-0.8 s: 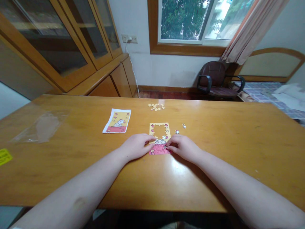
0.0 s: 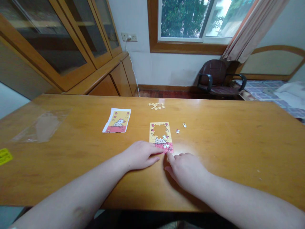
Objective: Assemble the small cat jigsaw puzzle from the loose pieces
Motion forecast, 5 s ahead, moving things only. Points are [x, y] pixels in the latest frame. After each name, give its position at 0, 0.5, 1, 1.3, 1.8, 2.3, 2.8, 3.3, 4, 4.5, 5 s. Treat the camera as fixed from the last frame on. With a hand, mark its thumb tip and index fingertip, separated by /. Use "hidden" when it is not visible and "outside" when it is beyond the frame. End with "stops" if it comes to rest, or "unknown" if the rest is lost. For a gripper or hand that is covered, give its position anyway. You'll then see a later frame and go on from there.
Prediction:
white patterned puzzle piece: [167, 146] [167, 146] [163, 142] [162, 141] [162, 141] [161, 140] stops
left hand: [159, 158]/[166, 152] [161, 159]/[167, 150] [157, 151]/[163, 144] [157, 151]/[162, 147] [158, 151]/[163, 143] [156, 149]/[160, 141] stops
right hand: [168, 167]/[169, 157] [167, 164]/[170, 154] [166, 166]/[170, 153] [166, 167]/[170, 153] [166, 167]/[170, 152] [166, 168]/[170, 153] [166, 168]/[170, 152] [166, 168]/[170, 152] [166, 167]/[170, 153] [162, 152]/[165, 137] [160, 152]/[163, 138]

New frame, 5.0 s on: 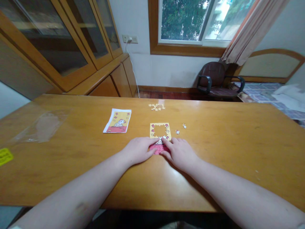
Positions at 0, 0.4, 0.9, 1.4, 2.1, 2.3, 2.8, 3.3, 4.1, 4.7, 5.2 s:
white and red puzzle piece: [178, 132] [178, 132] [178, 132] [178, 132] [177, 132] [177, 134] [166, 145] [166, 147] [162, 142] [161, 138] [160, 138]
left hand: [156, 149]/[160, 140] [156, 149]/[160, 141] [157, 151]/[161, 145] [156, 149]/[157, 136] [156, 152]/[155, 133] unknown
right hand: [161, 152]/[163, 139] [160, 152]/[163, 139] [160, 153]/[163, 145] [182, 132]/[182, 132] [179, 132]/[180, 133] [180, 133]/[181, 135] [168, 149]/[168, 148] [169, 162]/[167, 155] [161, 157]/[163, 143] [154, 157]/[161, 140] [153, 156]/[161, 138]

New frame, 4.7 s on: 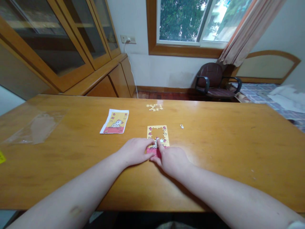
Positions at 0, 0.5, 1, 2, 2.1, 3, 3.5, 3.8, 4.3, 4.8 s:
white and yellow puzzle piece: [182, 127] [182, 127] [182, 127] [182, 127] [182, 127] [180, 129] [180, 130] [177, 132] [162, 145] [162, 143]
left hand: [154, 153]/[155, 145] [153, 154]/[155, 146] [154, 152]/[154, 145] [154, 152]/[158, 140] [154, 152]/[158, 140] [153, 148]/[156, 139] [153, 148]/[156, 139] [153, 148]/[156, 138] [153, 151]/[156, 142] [153, 151]/[156, 142]
right hand: [151, 158]/[158, 140] [151, 156]/[158, 138] [151, 157]/[160, 138] [152, 154]/[160, 139] [152, 154]/[160, 139] [187, 130]/[178, 126] [181, 129]/[182, 131] [179, 131]/[179, 132] [164, 148]/[163, 147] [163, 146]/[163, 146]

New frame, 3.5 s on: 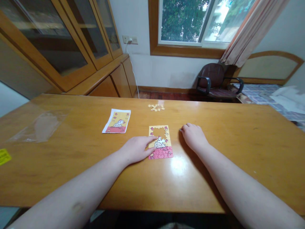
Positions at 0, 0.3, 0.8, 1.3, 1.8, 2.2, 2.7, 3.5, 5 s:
white and yellow puzzle piece: [182, 130] [178, 132] [164, 145] [164, 143] [164, 143] [163, 144] [163, 141] stops
left hand: [155, 148]/[157, 138] [155, 148]/[157, 138] [155, 151]/[157, 142] [155, 151]/[158, 142] [155, 152]/[158, 143] [155, 153]/[158, 143] [156, 153]/[159, 144] [159, 150]/[161, 139] [147, 138]/[151, 129]
right hand: [182, 129]/[184, 131] [180, 131]/[181, 132] [165, 148]/[164, 147] [165, 146]/[164, 146] [166, 146]/[166, 146] [165, 151]/[168, 152] [163, 149]/[165, 144] [163, 147]/[166, 141] [163, 144]/[169, 141]

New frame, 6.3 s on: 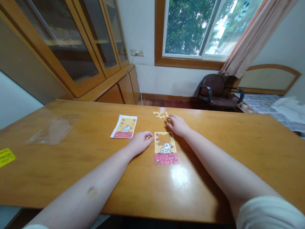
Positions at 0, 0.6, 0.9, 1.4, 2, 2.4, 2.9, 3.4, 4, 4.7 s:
bunch of yellow puzzle pieces: [161, 114] [161, 116] [171, 125] [177, 125] [173, 124] [175, 124] [178, 124] [176, 124] stops
left hand: [153, 138]/[152, 140] [153, 138]/[153, 140] [154, 138]/[153, 139] [154, 126]/[155, 128] [166, 124]/[168, 120] [168, 127]/[171, 126] [171, 129]/[174, 126] [170, 128]/[172, 128] [167, 123]/[168, 123] [163, 124]/[166, 123]
right hand: [167, 123]/[167, 119] [157, 122]/[155, 116] [173, 127]/[169, 124] [186, 123]/[182, 121] [181, 123]/[177, 122] [184, 120]/[180, 119] [188, 118]/[185, 123] [181, 123]/[179, 123] [178, 125]/[178, 125] [179, 129]/[178, 129]

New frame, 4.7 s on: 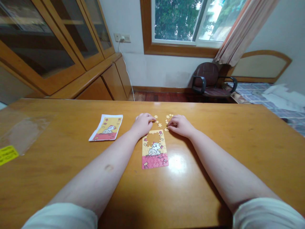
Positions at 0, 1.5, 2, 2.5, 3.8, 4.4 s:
single yellow puzzle piece: hidden [175, 124] [173, 126] [173, 123] [156, 140] [157, 140]
left hand: [151, 121]/[156, 121] [172, 179]/[171, 156] [171, 174]/[165, 152] stops
right hand: [169, 126]/[169, 127] [177, 125]/[177, 124] [175, 127]/[177, 126] [175, 122]/[176, 120] [158, 140]/[156, 138] [159, 140]/[155, 139]

